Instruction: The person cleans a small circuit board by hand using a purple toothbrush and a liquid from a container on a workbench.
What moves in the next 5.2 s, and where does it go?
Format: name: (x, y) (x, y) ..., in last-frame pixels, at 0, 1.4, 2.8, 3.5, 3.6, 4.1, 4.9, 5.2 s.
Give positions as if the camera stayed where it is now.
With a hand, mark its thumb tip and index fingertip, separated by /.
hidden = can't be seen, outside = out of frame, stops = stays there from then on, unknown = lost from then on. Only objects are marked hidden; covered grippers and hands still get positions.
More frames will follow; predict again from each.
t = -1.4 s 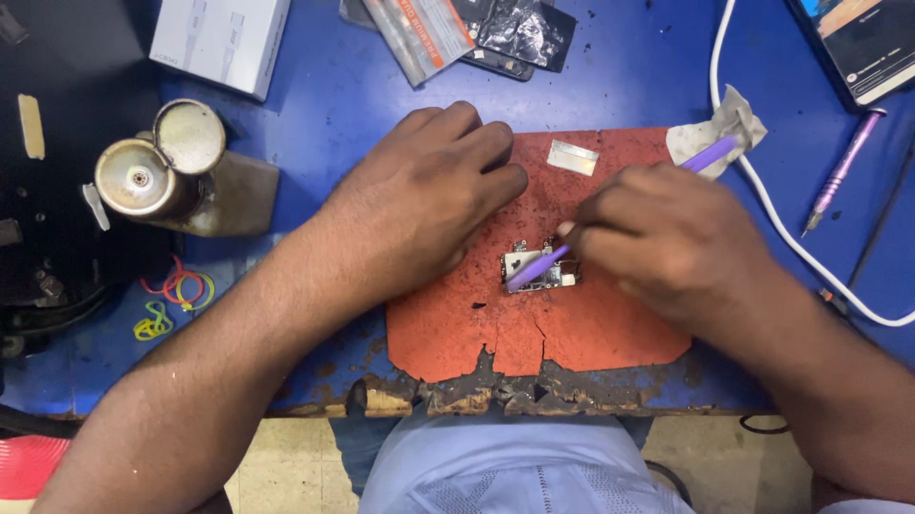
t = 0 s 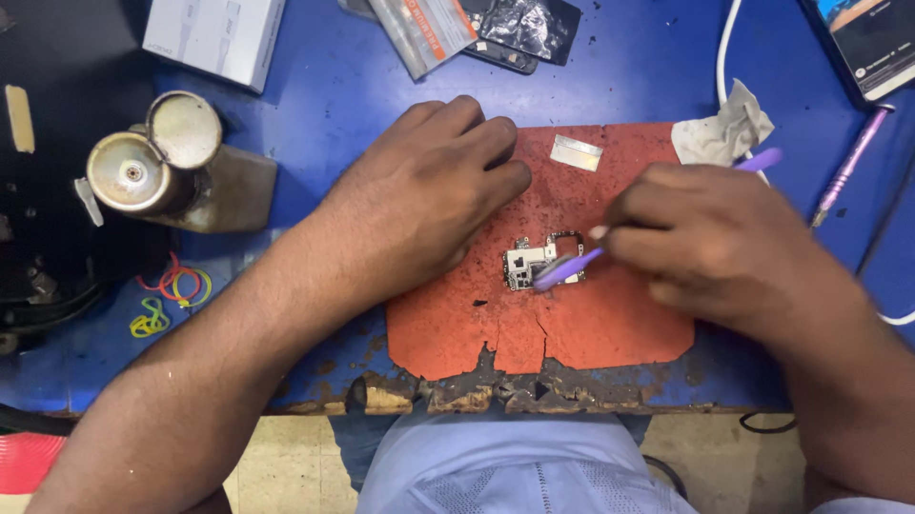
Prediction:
purple toothbrush: (595, 254) (612, 232) (588, 252) (599, 237) (571, 265) (575, 240) (566, 246) (564, 248)
right hand: (640, 264)/(610, 246) (651, 243)/(625, 227) (646, 269)/(613, 244) (638, 253)/(609, 240) (624, 255)/(600, 244) (609, 245)/(585, 231) (593, 252)/(574, 240) (591, 254)/(568, 240)

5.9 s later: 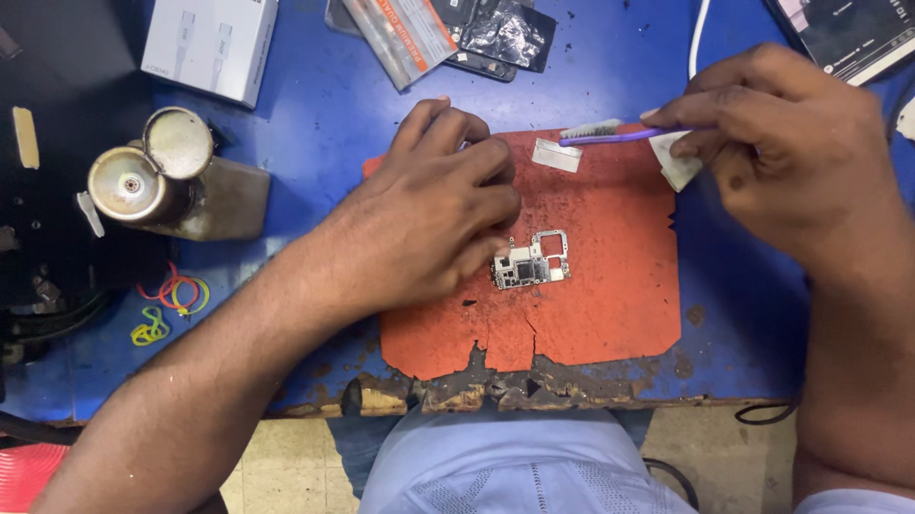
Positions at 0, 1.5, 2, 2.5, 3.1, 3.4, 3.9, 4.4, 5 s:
purple toothbrush: (650, 133) (575, 235) (578, 226) (579, 224) (568, 226) (554, 232) (555, 227) (553, 219) (546, 231)
left hand: (494, 252)/(501, 215) (478, 288)/(514, 230) (478, 287)/(512, 231) (476, 282)/(518, 230) (482, 244)/(511, 213) (468, 224)/(499, 198) (475, 223)/(499, 201) (471, 224)/(503, 200) (478, 223)/(502, 200)
right hand: (723, 130)/(677, 113) (593, 221)/(598, 218) (595, 214)/(601, 215) (590, 218)/(601, 214) (583, 217)/(588, 215) (572, 217)/(580, 215) (578, 212)/(577, 213) (571, 205)/(576, 209) (581, 198)/(578, 203)

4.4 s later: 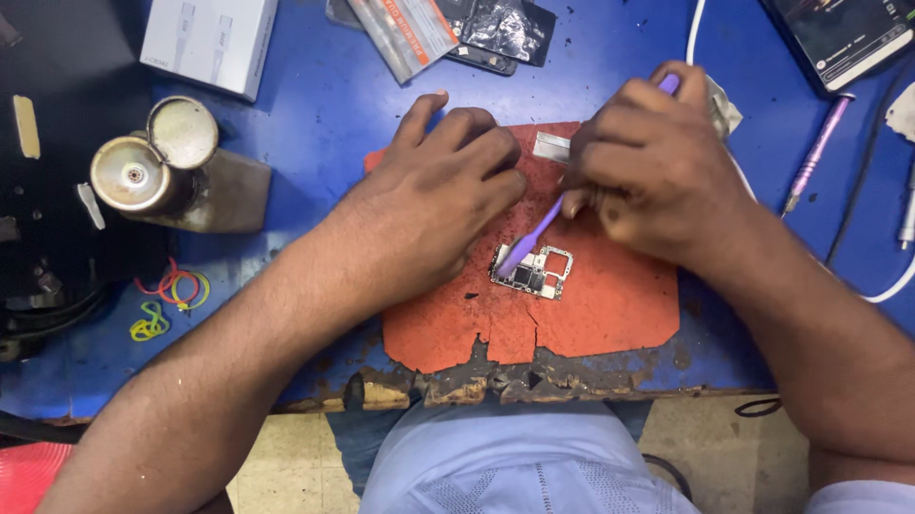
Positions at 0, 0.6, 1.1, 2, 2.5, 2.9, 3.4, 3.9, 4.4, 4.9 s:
purple toothbrush: (555, 211) (547, 223) (558, 223) (559, 234) (577, 228) (579, 227) (578, 237) (589, 217) (640, 174) (661, 140)
left hand: (474, 216)/(506, 192) (481, 215)/(505, 192) (479, 216)/(504, 195) (480, 215)/(502, 195) (480, 214)/(506, 193) (479, 214)/(506, 191) (481, 214)/(506, 192) (477, 214)/(502, 192) (486, 232)/(508, 204) (485, 266)/(512, 233)
right hand: (572, 197)/(578, 200) (582, 190)/(580, 195) (581, 196)/(585, 203) (590, 202)/(589, 204) (594, 205)/(598, 202) (604, 202)/(604, 208) (610, 206)/(605, 208) (616, 195)/(617, 194) (649, 169)/(677, 168) (692, 148)/(711, 142)

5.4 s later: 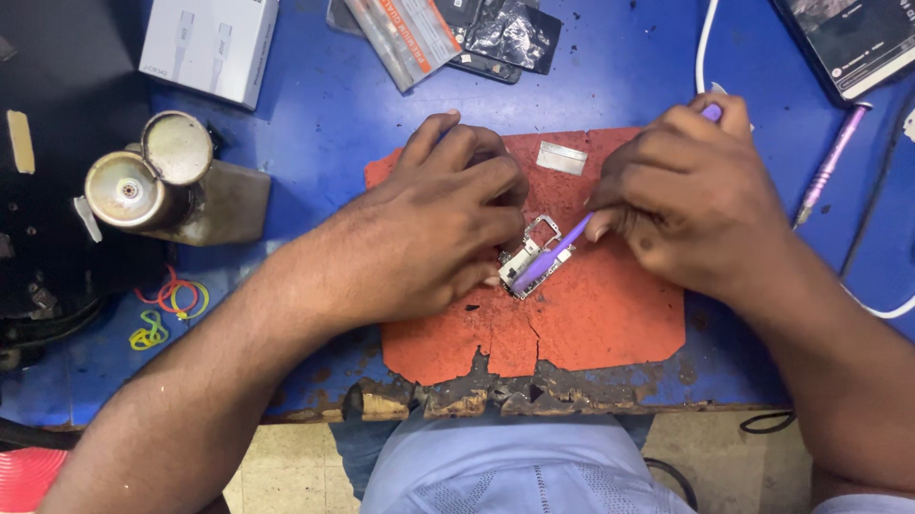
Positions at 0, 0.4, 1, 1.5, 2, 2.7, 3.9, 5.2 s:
purple toothbrush: (579, 228) (587, 218) (585, 222) (583, 236) (607, 219) (600, 221) (583, 225) (582, 230)
right hand: (603, 210)/(614, 202) (613, 202)/(616, 203) (611, 205)/(619, 206) (623, 214)/(626, 214) (629, 206)/(634, 206) (627, 203)/(633, 205) (611, 204)/(619, 207) (607, 205)/(628, 207)

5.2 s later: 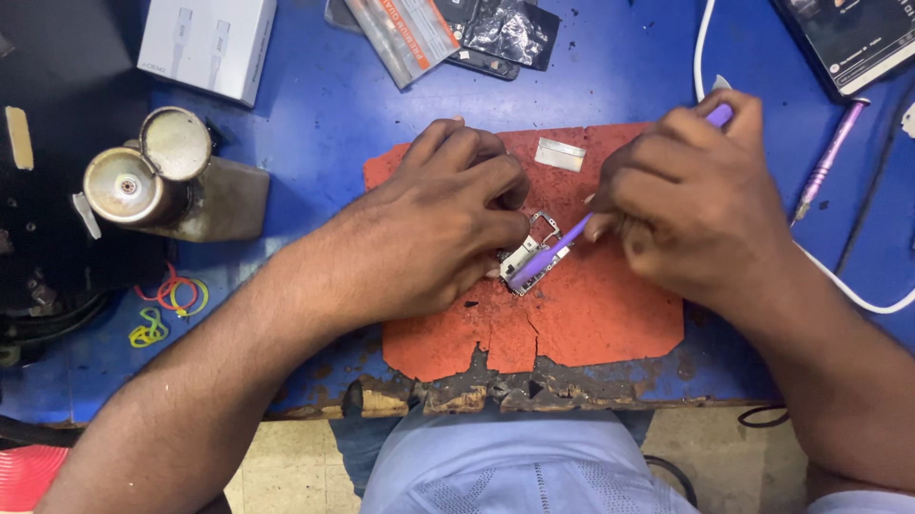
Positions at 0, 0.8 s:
purple toothbrush: (580, 227) (603, 213)
right hand: (605, 202)/(626, 204) (626, 198)/(632, 197)

